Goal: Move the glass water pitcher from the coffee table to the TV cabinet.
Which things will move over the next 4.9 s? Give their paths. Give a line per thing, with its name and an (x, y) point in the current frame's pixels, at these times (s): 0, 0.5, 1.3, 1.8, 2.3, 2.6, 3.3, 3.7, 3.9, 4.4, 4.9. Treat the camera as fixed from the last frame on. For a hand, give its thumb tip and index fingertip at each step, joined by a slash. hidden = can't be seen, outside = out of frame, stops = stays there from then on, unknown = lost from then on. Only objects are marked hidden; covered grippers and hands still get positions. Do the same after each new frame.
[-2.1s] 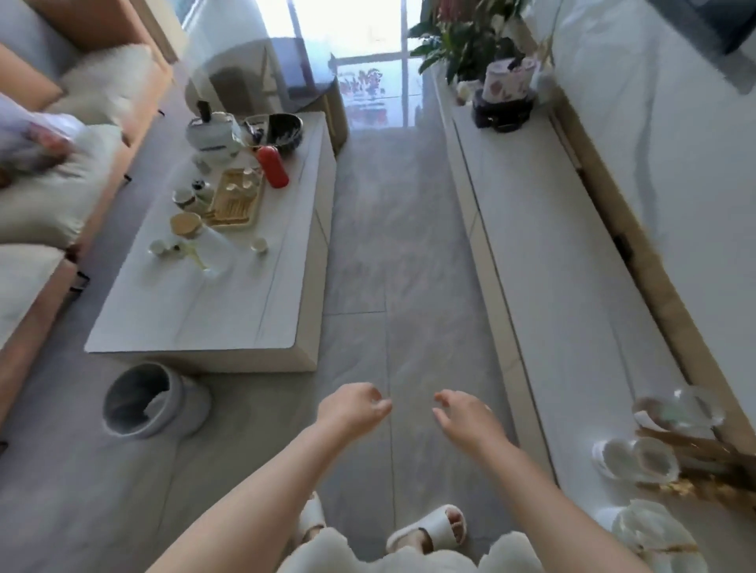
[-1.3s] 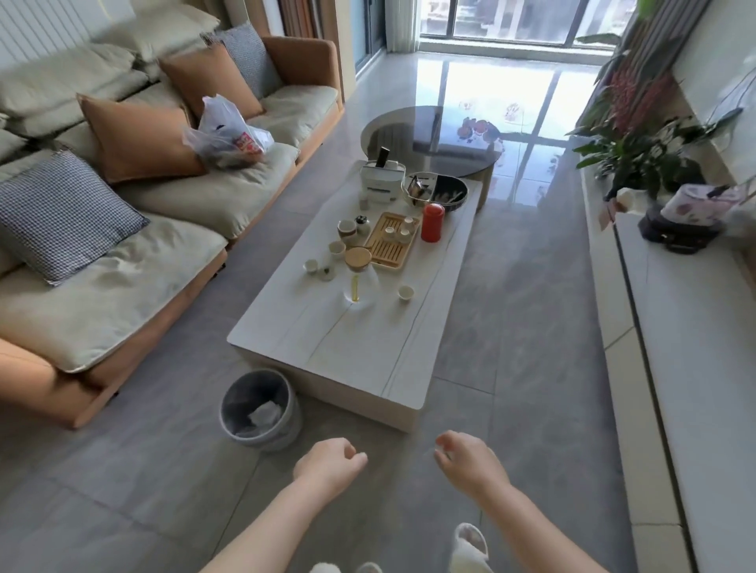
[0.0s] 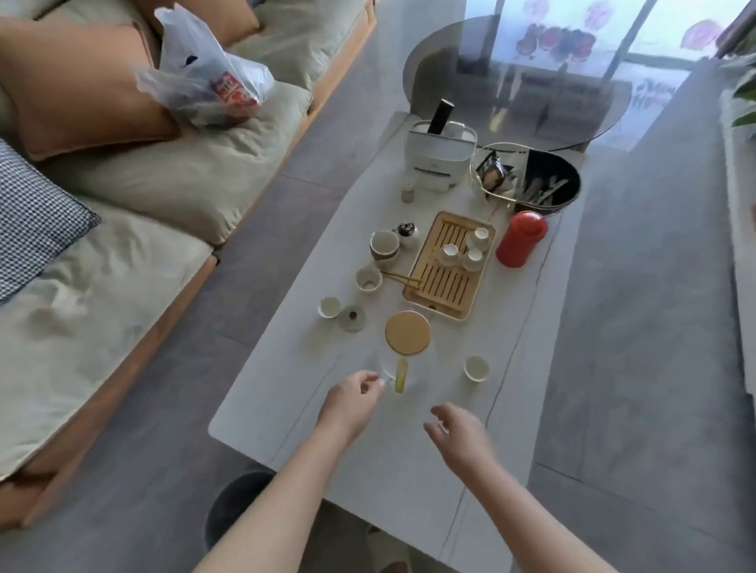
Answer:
glass pitcher with wooden lid: (406, 346) (409, 344) (467, 354) (713, 491) outside outside outside outside outside outside outside
left hand: (382, 376)/(378, 373) (390, 320)/(395, 318) (454, 344)/(450, 331) (729, 503)/(718, 468) outside outside outside outside outside outside outside
right hand: (426, 419)/(432, 406) (394, 368)/(400, 375) (475, 383)/(474, 374) (730, 541)/(728, 519) outside outside outside outside outside outside outside

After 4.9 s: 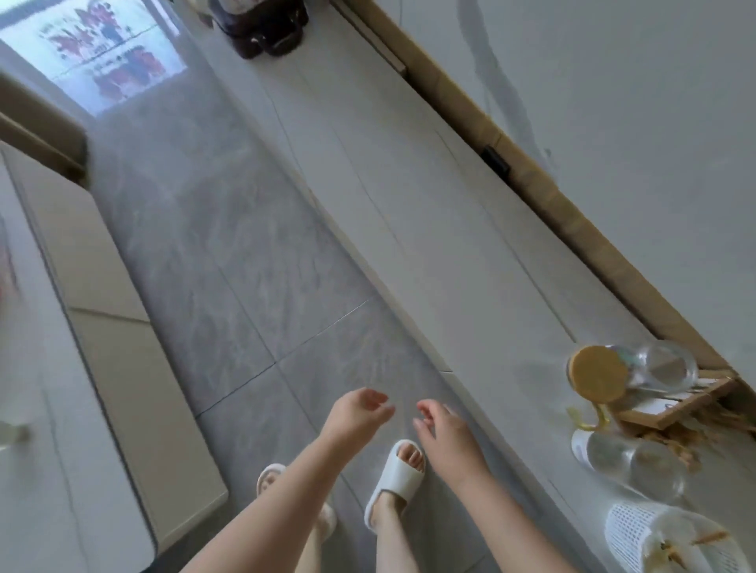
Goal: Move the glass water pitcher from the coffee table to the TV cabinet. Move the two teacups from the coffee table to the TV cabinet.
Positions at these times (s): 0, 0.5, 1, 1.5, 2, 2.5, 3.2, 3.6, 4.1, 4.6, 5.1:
small white teacup: (9, 435) (9, 435) (9, 435) (9, 435) (9, 435) (0, 444) outside outside outside outside (110, 298)
small white teacup: outside outside outside outside outside outside outside outside outside outside (39, 307)
left hand: (393, 403)/(387, 398) (155, 479)/(167, 480) outside/(0, 554) outside outside outside outside outside outside outside (56, 315)/(28, 288)
right hand: (416, 415)/(417, 400) (186, 450)/(204, 435) outside/(18, 470) outside outside outside outside outside outside outside (82, 318)/(99, 275)

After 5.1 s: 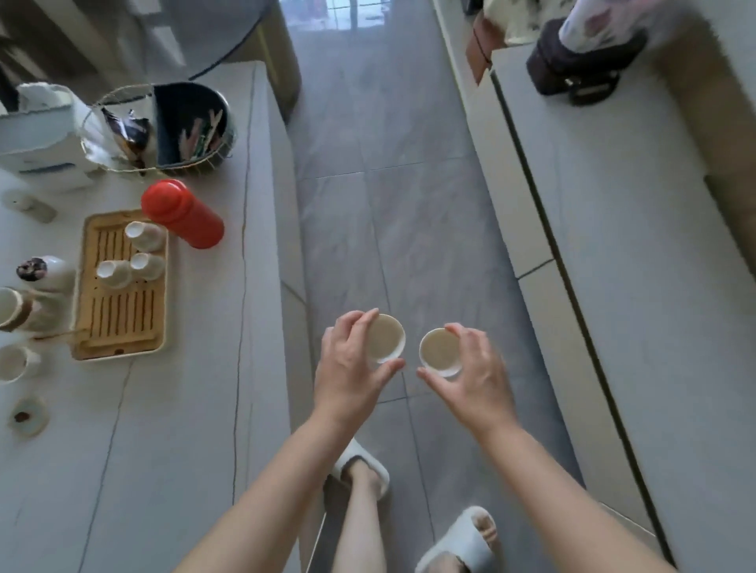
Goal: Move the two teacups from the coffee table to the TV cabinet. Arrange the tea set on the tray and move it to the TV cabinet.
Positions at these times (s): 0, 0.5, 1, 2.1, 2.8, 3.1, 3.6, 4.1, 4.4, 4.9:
small white teacup: (441, 352) (751, 540) outside outside outside outside outside hidden hidden hidden
small white teacup: (384, 339) (706, 505) outside outside outside outside outside hidden hidden hidden
left hand: (403, 360)/(375, 310) (709, 533)/(704, 461) outside outside outside outside (630, 530)/(591, 516) (373, 428)/(363, 437) (246, 433)/(250, 447) (147, 429)/(164, 444)
right hand: (418, 370)/(445, 326) (722, 549)/outside outside outside outside outside (689, 543)/(677, 519) (420, 419)/(426, 407) (294, 404)/(308, 395) (157, 373)/(170, 361)

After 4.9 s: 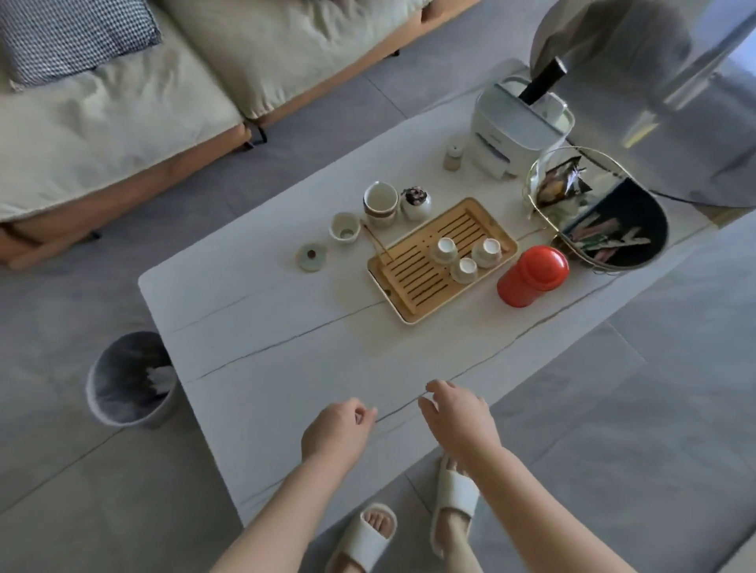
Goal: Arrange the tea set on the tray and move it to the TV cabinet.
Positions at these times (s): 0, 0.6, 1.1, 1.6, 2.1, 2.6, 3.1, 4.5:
blue ceramic lid with brown knob: (312, 256) (312, 256) (312, 256) (312, 256) (315, 254) (321, 223) (362, 192) (379, 195)
white ceramic tea strainer bowl: (345, 228) (345, 228) (345, 228) (345, 228) (339, 230) (364, 187) (383, 193) (382, 204)
left hand: (373, 403)/(363, 417) (350, 339)/(349, 347) (318, 275)/(313, 280) (321, 254)/(303, 243) (324, 260)/(303, 238) (332, 225)/(300, 201) (376, 198)/(339, 159) (393, 203)/(364, 191)
right hand: (422, 388)/(426, 378) (399, 313)/(402, 309) (361, 262)/(364, 262) (350, 234)/(358, 234) (355, 228)/(351, 227) (379, 186)/(375, 181) (393, 188)/(391, 187) (390, 196)/(389, 191)

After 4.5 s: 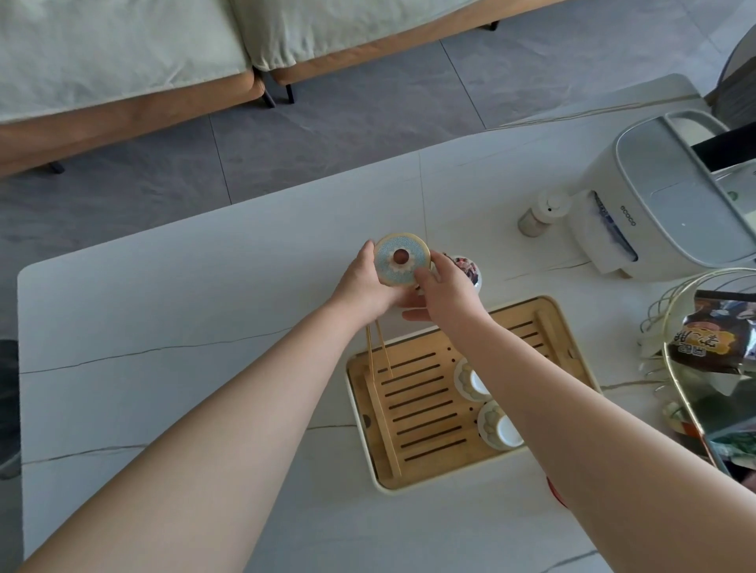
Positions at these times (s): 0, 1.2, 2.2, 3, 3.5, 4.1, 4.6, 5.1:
blue ceramic lid with brown knob: (402, 258) (436, 372) (433, 377) (433, 377) (433, 377) (433, 377) (433, 377) (427, 370)
ceramic tea pourer with brown sleeve: (399, 286) (431, 401) (428, 392) stops
bamboo tea tongs: (377, 351) (377, 351) (369, 301) (373, 407) (379, 418) (382, 415) stops
white tea jar with floral top: (467, 274) (467, 274) (454, 278) (501, 344) (463, 446) (442, 438) (443, 439) (437, 435)
left hand: (420, 284)/(381, 241) (418, 382)/(409, 348) (385, 317)/(357, 296) (387, 405)/(359, 374) (401, 422)/(376, 404) (383, 420)/(369, 385) (369, 412)/(340, 394) (372, 382)/(348, 380)
right hand: (419, 268)/(421, 252) (456, 385)/(461, 356) (439, 295)/(468, 244) (470, 370)/(520, 308) (436, 477)/(476, 421) (419, 468)/(462, 409) (535, 383)/(563, 351) (542, 350)/(567, 341)

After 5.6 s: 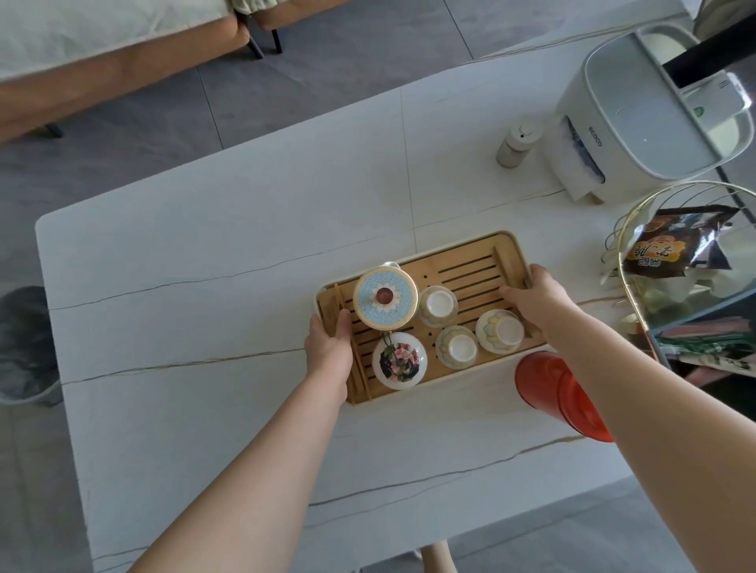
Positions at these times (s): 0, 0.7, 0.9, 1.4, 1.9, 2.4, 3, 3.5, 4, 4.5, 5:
blue ceramic lid with brown knob: (385, 297) (298, 294) (288, 305) outside outside hidden outside outside outside outside outside
ceramic tea pourer with brown sleeve: (385, 318) (304, 324) (295, 345) outside outside outside outside outside outside outside outside
bamboo tea tongs: (352, 340) (249, 345) (224, 359) (379, 533) outside outside outside outside outside outside outside
white tea jar with floral top: (399, 360) (306, 386) (286, 414) outside outside outside outside outside outside outside outside
bamboo tea tray with upturned cups: (428, 318) (367, 347) (367, 385) outside outside outside outside outside outside outside outside
left hand: (342, 305)/(322, 310) (233, 285)/(236, 292) (193, 282)/(223, 288) (462, 536)/(438, 425) outside outside outside outside outside outside outside
right hand: (500, 285)/(530, 265) (474, 333)/(498, 320) (502, 381)/(534, 363) outside outside unknown

